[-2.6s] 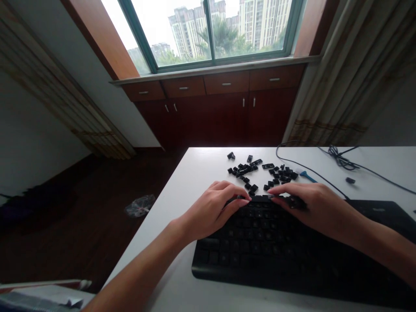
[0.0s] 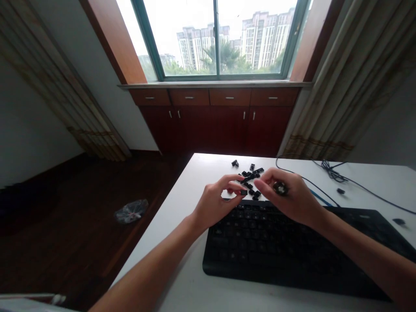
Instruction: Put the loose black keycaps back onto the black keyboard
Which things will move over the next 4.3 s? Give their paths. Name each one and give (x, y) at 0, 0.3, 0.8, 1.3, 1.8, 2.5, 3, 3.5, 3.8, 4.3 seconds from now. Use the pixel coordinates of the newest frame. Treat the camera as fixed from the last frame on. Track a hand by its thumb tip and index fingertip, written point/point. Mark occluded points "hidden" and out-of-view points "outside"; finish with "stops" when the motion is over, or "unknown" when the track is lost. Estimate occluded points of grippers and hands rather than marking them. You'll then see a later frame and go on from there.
small black-handled screwdriver: (280, 188) (271, 204) (340, 195) (344, 216) (350, 219) (352, 219) (349, 188) (301, 182) (264, 183) (260, 184)
small black keycap: (244, 192) (248, 196) (307, 189) (316, 207) (318, 208) hidden hidden hidden hidden hidden
left hand: (243, 196)/(244, 180) (246, 200)/(248, 184) (242, 193)/(243, 182) (231, 184)/(227, 181) (232, 185)/(227, 182) (234, 184)/(230, 182) (234, 184)/(230, 182) (235, 186)/(234, 184) (232, 186)/(230, 181) (237, 182)/(236, 180)
right hand: (257, 184)/(263, 192) (256, 205)/(248, 194) (313, 194)/(307, 188) (326, 213)/(316, 209) (334, 216)/(321, 212) (331, 216)/(325, 214) (321, 177)/(339, 204) (284, 183)/(284, 184) (254, 188)/(255, 185) (253, 188)/(253, 187)

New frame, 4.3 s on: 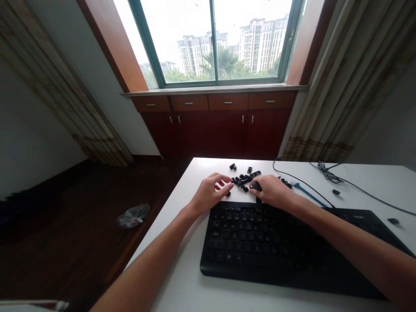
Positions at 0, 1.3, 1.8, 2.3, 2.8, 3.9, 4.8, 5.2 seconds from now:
small black-handled screwdriver: (257, 186) (269, 191) (303, 181) (314, 200) (318, 204) (359, 237) (357, 263) (363, 266)
black keycap: hidden (251, 189) (253, 181) (254, 189) (257, 193) (267, 203) stops
black keycap: hidden hidden (276, 182) (290, 185) (291, 189) (321, 232) (319, 242) (322, 243)
left hand: (234, 185)/(234, 183) (254, 192)/(260, 194) (251, 181)/(256, 179) (250, 188)/(254, 188) (254, 193)/(258, 192) (266, 208)/(265, 199) (263, 204)/(267, 201) (264, 204)/(268, 201)
right hand: (250, 191)/(251, 189) (261, 198)/(257, 190) (280, 185)/(274, 185) (294, 183)/(288, 187) (297, 187)/(289, 191) (328, 238)/(324, 230) (338, 254)/(317, 237) (344, 257)/(325, 245)

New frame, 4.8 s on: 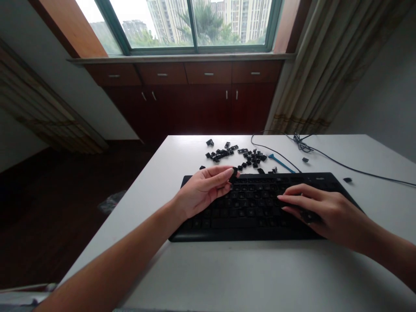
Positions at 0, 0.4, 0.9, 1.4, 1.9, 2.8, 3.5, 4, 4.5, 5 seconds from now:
small black-handled screwdriver: (308, 216) (312, 218) (295, 238) (293, 242) (310, 232) (345, 195) (329, 219) (310, 224) (308, 228) (309, 229)
black keycap: (235, 172) (234, 171) (235, 172) (235, 172) (235, 172) (230, 167) (231, 167) (227, 163) stops
black keycap: (280, 203) (283, 204) (264, 221) (264, 223) hidden hidden hidden hidden hidden hidden
left hand: (229, 173)/(234, 170) (230, 173)/(235, 171) (230, 173)/(235, 171) (230, 173)/(235, 171) (230, 173)/(235, 171) (226, 169)/(231, 167) (226, 169)/(231, 167) (222, 164)/(227, 164) stops
right hand: (294, 211)/(279, 199) (300, 213)/(285, 204) (281, 230)/(267, 226) (281, 230)/(266, 226) (281, 230)/(282, 229) (301, 183)/(327, 221) (290, 209)/(298, 223) (285, 211)/(293, 219) (285, 221)/(292, 227) (284, 220)/(292, 227)

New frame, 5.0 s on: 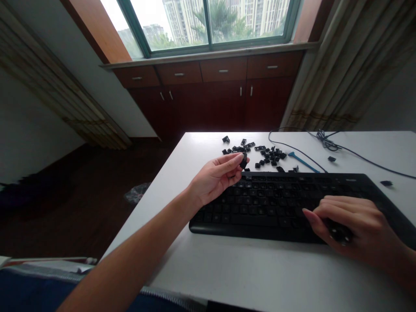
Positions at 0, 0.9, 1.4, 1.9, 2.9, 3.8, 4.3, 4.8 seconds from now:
small black-handled screwdriver: (339, 233) (383, 238) (357, 234) (374, 232) (316, 245) (354, 249) (359, 250) (370, 206)
right hand: (308, 221)/(318, 229) (321, 211)/(361, 249) (314, 220)/(333, 237) (332, 210)/(341, 226) (292, 230)/(285, 214) (325, 232)/(315, 225) (328, 234)/(317, 227) (332, 199)/(324, 189)

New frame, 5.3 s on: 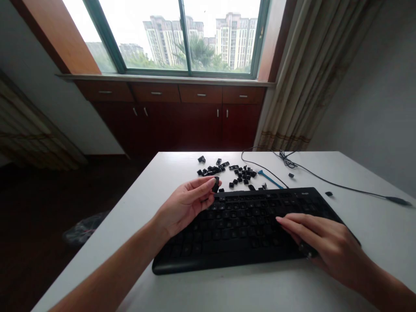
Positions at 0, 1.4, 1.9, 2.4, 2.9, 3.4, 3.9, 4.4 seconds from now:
small black-handled screwdriver: (307, 250) (283, 175) (275, 182) (233, 195) (249, 198) (253, 200) (255, 203) (250, 233)
black keycap: (216, 182) (214, 182) (216, 184) (216, 181) (220, 183) (224, 187) (223, 188) (200, 171)
black keycap: hidden hidden hidden (216, 191) (227, 191) (230, 194) (232, 196) (228, 228)
left hand: (214, 183)/(217, 181) (211, 182)/(216, 180) (212, 185)/(217, 181) (214, 182)/(217, 178) (217, 187)/(221, 182) (221, 189)/(223, 186) (221, 190)/(223, 186) (199, 173)/(200, 169)
right hand: (304, 231)/(282, 221) (275, 176)/(275, 175) (267, 182)/(266, 182) (213, 200)/(221, 191) (232, 198)/(226, 191) (236, 200)/(230, 193) (241, 202)/(234, 195) (237, 229)/(229, 230)

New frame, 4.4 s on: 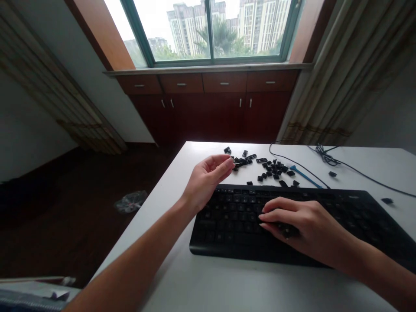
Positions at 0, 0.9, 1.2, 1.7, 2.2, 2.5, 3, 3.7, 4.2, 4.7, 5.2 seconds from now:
small black-handled screwdriver: (287, 231) (311, 206) (281, 195) (289, 186) (284, 193) (285, 195) (284, 196) (284, 199) (287, 196) (325, 205) (336, 253)
black keycap: (233, 160) (229, 163) (229, 163) (244, 173) (257, 178) (259, 181) (258, 183) (258, 187) (261, 187) (284, 193) (297, 229)
left hand: (232, 162)/(231, 158) (230, 164)/(228, 161) (231, 165)/(227, 158) (245, 180)/(247, 169) (254, 179)/(262, 177) (256, 181)/(264, 182) (255, 181)/(265, 184) (254, 183)/(263, 187) (256, 188)/(261, 181) (255, 182)/(255, 177) (214, 156)/(213, 158)
right hand: (271, 224)/(262, 223) (270, 201)/(291, 220) (251, 186)/(273, 219) (266, 180)/(265, 175) (265, 189)/(263, 183) (265, 190)/(261, 182) (265, 190)/(260, 182) (261, 196)/(258, 183) (263, 195)/(262, 182) (294, 202)/(287, 197) (317, 241)/(299, 236)

